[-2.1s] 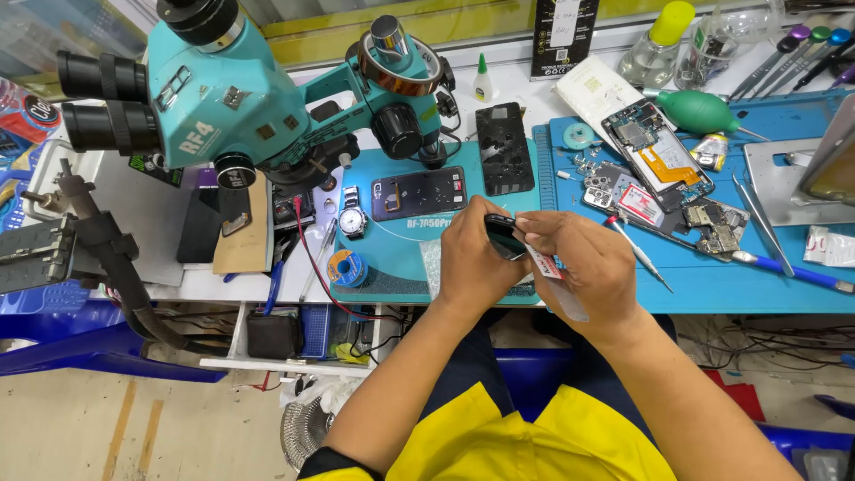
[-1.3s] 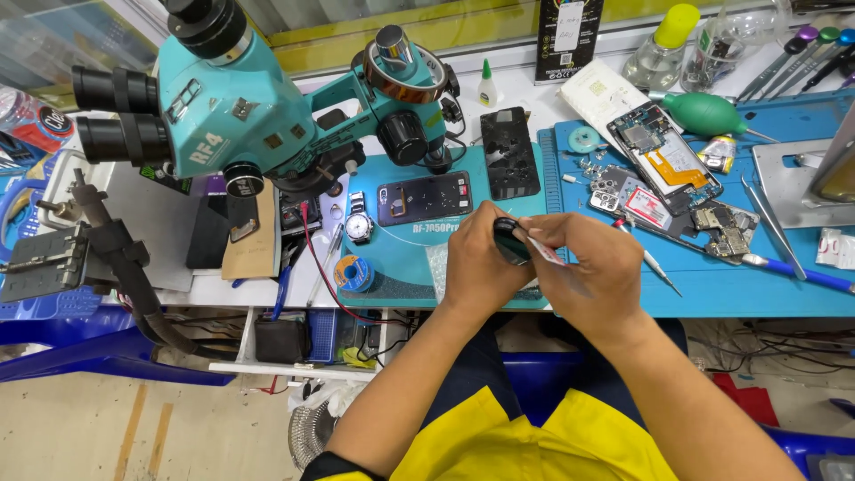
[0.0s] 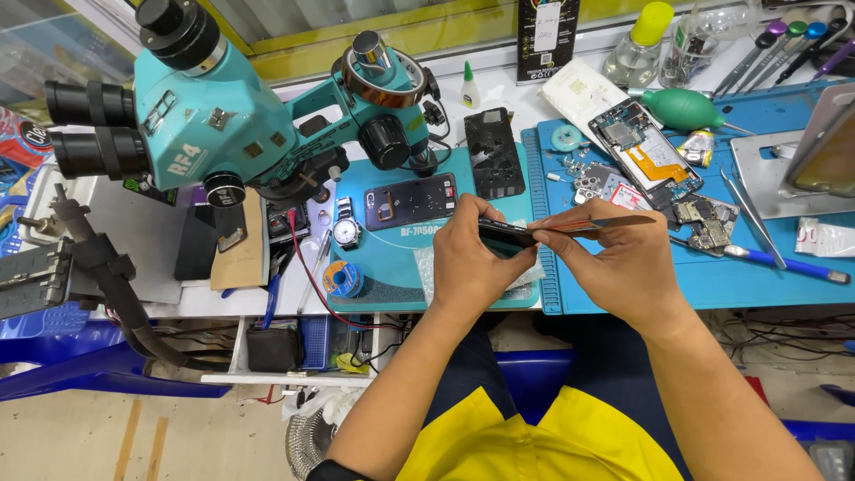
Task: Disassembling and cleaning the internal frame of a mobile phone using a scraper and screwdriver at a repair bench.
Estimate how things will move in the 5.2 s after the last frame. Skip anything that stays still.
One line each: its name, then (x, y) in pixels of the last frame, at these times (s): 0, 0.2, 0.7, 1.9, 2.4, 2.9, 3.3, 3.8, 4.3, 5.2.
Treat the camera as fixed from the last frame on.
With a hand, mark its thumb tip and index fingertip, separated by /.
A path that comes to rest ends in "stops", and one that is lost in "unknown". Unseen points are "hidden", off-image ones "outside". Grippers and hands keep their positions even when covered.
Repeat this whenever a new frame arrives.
black phone frame: (505, 237) (504, 237) (493, 234) (463, 231) (463, 233) (463, 235) (460, 232) (457, 236) (456, 236) (442, 250)
flat metal scraper with red and white label: (593, 224) (586, 230) (522, 292) (565, 227) (567, 232) (538, 277) (523, 277) (544, 266) (511, 290) (587, 257)
left hand: (535, 243)/(492, 228) (535, 243)/(492, 228) (519, 233)/(488, 219) (513, 229)/(457, 224) (515, 231)/(458, 227) (505, 224)/(455, 233) (500, 217)/(452, 232) (490, 227)/(456, 213) (489, 227)/(465, 217) (441, 247)/(410, 225)
right hand: (535, 232)/(545, 229) (533, 231)/(547, 232) (514, 242)/(518, 260) (511, 226)/(537, 226) (510, 230)/(536, 231) (498, 231)/(510, 256) (499, 234)/(500, 249) (483, 226)/(500, 233) (487, 245)/(486, 256) (566, 252)/(578, 250)

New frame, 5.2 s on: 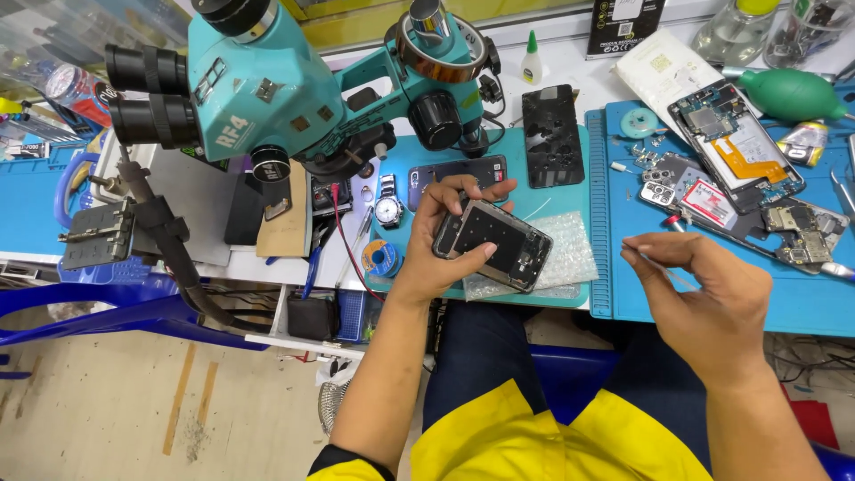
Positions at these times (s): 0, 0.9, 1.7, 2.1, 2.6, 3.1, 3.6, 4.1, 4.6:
black phone frame: (493, 246) (483, 258) (512, 272) (517, 271) (524, 268) (519, 267) (521, 279) (532, 291) (537, 298)
silver screwdriver with red cap: (679, 227) (684, 239) (557, 296) (547, 291) (514, 316) (524, 313) (549, 285) (577, 242) (595, 206)
left hand: (492, 242)/(460, 216) (368, 235)/(452, 203) (411, 222)/(510, 219) (420, 223)/(518, 222) (411, 224)/(515, 226) (399, 218)/(512, 218) (409, 213)/(520, 209) (416, 201)/(525, 213) (431, 188)/(540, 210)
right hand: (633, 257)/(647, 256) (697, 258)/(709, 261) (551, 316)/(602, 325) (532, 308)/(584, 318) (509, 341)/(536, 368) (527, 337)/(553, 373) (542, 302)/(578, 330) (563, 245)/(619, 263) (589, 200)/(641, 201)

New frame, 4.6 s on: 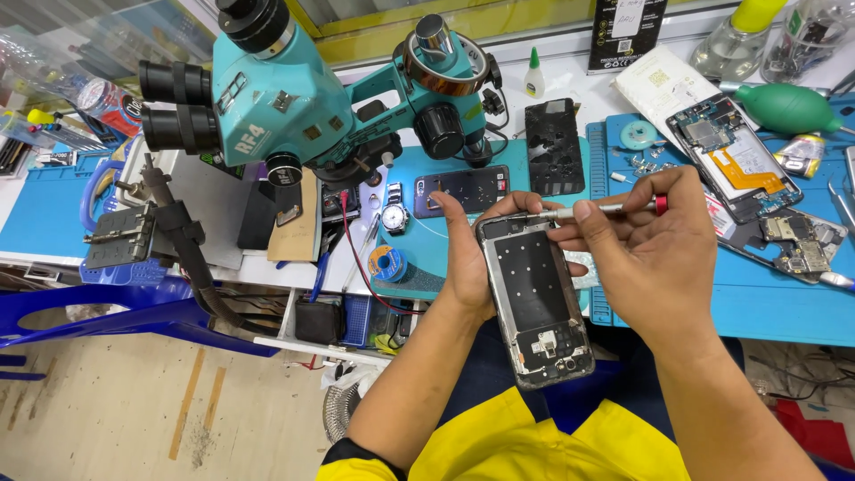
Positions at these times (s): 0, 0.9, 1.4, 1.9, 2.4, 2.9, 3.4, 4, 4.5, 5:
black phone frame: (534, 299) (535, 239) (528, 241) (499, 233) (499, 233) (501, 236) (497, 233) (515, 265) (485, 273) (506, 273)
flat metal scraper with red and white label: hidden (647, 269) (711, 218) (614, 242) (608, 241) (582, 280) (564, 280) (601, 307) (643, 348) (618, 396)
silver screwdriver with red cap: (588, 211) (712, 267) stops
left hand: (435, 194)/(538, 215) (572, 235)/(540, 180) (581, 246)/(524, 179) (545, 226)/(499, 196) (540, 229)/(505, 198) (537, 229)/(507, 199) (525, 226)/(501, 204) (556, 270)/(502, 201) (480, 307)/(429, 199) (464, 322)/(409, 181)
right hand: (583, 206)/(631, 207) (655, 298)/(670, 267) (653, 249)/(668, 232) (541, 232)/(564, 229) (542, 235)/(560, 231) (530, 236)/(542, 256) (530, 229)/(538, 248) (550, 292)/(567, 294) (570, 315)/(591, 320) (547, 356)/(562, 347)

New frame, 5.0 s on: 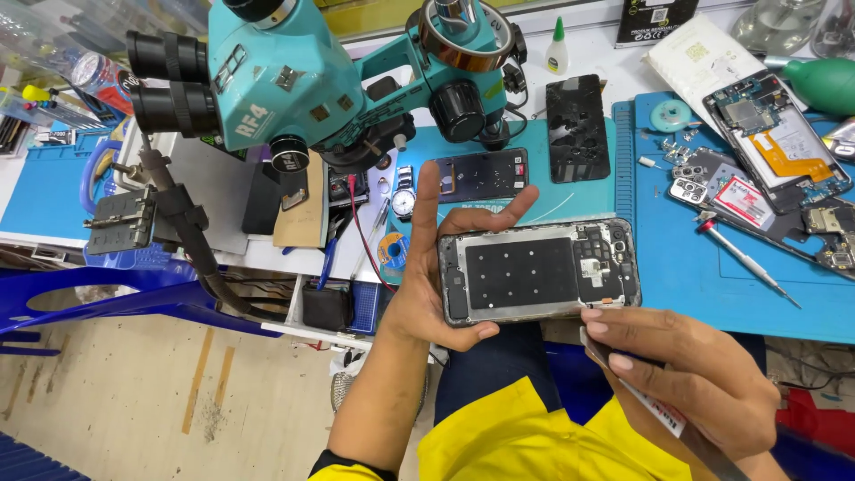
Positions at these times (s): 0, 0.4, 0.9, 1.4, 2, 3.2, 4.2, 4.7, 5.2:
black phone frame: (538, 273) (510, 249) (512, 259) (510, 324) (511, 342) (512, 213) (502, 211) (502, 212) (495, 209)
flat metal scraper with red and white label: (657, 408) (639, 328) (606, 330) (687, 358) (689, 360) (614, 237) (580, 237) (603, 242) (577, 271)
left hand: (490, 326)/(430, 168) (524, 242)/(496, 186) (489, 285)/(455, 166) (439, 270)/(525, 173) (453, 291)/(558, 196) (526, 191)/(497, 195) (534, 194)/(503, 189) (504, 189)/(482, 176) (520, 197)/(495, 204)
right hand: (580, 363)/(599, 355) (576, 287)/(578, 284) (564, 308)/(556, 290) (635, 331)/(633, 311) (638, 335)/(635, 308) (559, 217)/(566, 219) (549, 215)/(567, 228) (545, 221)/(563, 226) (545, 222)/(551, 241)

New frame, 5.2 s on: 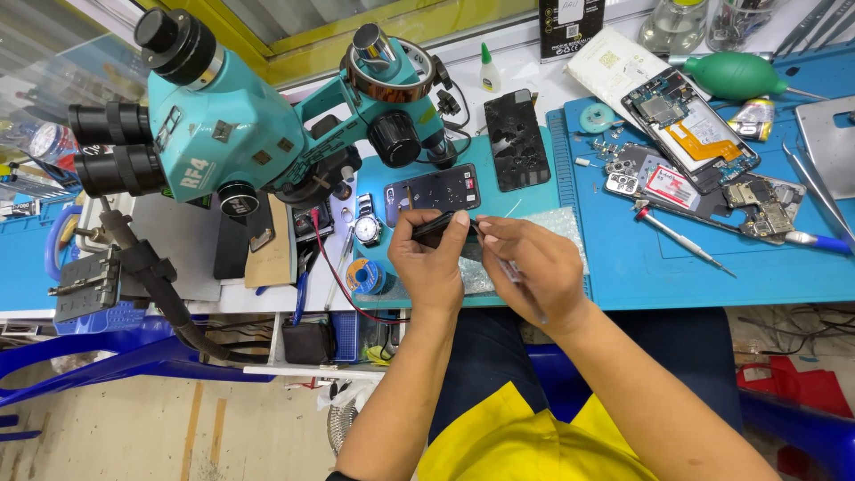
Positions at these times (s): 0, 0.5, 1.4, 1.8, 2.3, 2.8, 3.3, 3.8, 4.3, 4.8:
black phone frame: (442, 228) (450, 232) (458, 228) (453, 224) (465, 236) (513, 240) (521, 231) (524, 230) (500, 277) (484, 243)
flat metal scraper with red and white label: (514, 277) (543, 237) (524, 267) (540, 245) (646, 228) (602, 245) (575, 288) (559, 299) (556, 375) (566, 397)
left hand: (462, 214)/(442, 223) (473, 218)/(449, 227) (458, 209)/(448, 215) (458, 207)/(447, 216) (502, 224)/(408, 171) (549, 242)/(459, 162) (550, 232)/(482, 153) (546, 228)/(494, 158) (434, 281)/(527, 254) (430, 251)/(538, 221)
right hand: (480, 235)/(487, 253) (493, 234)/(509, 235) (486, 239)/(498, 258) (493, 239)/(502, 241) (574, 212)/(598, 205) (539, 233)/(554, 235) (528, 251)/(535, 260) (533, 249)/(533, 258) (519, 349)/(537, 348) (540, 353)/(538, 350)

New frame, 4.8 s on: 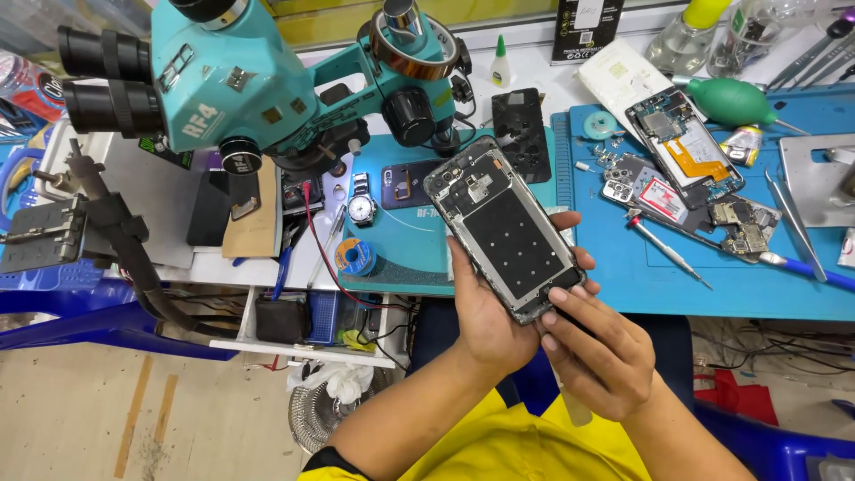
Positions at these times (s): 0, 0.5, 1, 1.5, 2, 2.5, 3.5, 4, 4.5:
black phone frame: (504, 230) (494, 214) (501, 214) (496, 214) (496, 212) (500, 211) (477, 223) (481, 220) (489, 226)
flat metal scraper with red and white label: (569, 387) (571, 364) (565, 368) (567, 347) (552, 333) (591, 311) (687, 258) (680, 241) (615, 287)
left hand: (447, 233)/(560, 213) (438, 225)/(552, 201) (443, 225)/(557, 197) (439, 220)/(550, 200) (442, 218)/(557, 213) (534, 290)/(509, 191) (466, 251)/(489, 178) (458, 219)/(486, 200) (554, 256)/(441, 205)
right hand: (546, 344)/(544, 341) (564, 397)/(582, 375) (561, 302)/(541, 288) (538, 301)/(535, 288) (537, 302)/(527, 285) (539, 289)/(543, 285) (654, 242)/(601, 227) (646, 227)/(655, 216) (553, 261)/(581, 264)

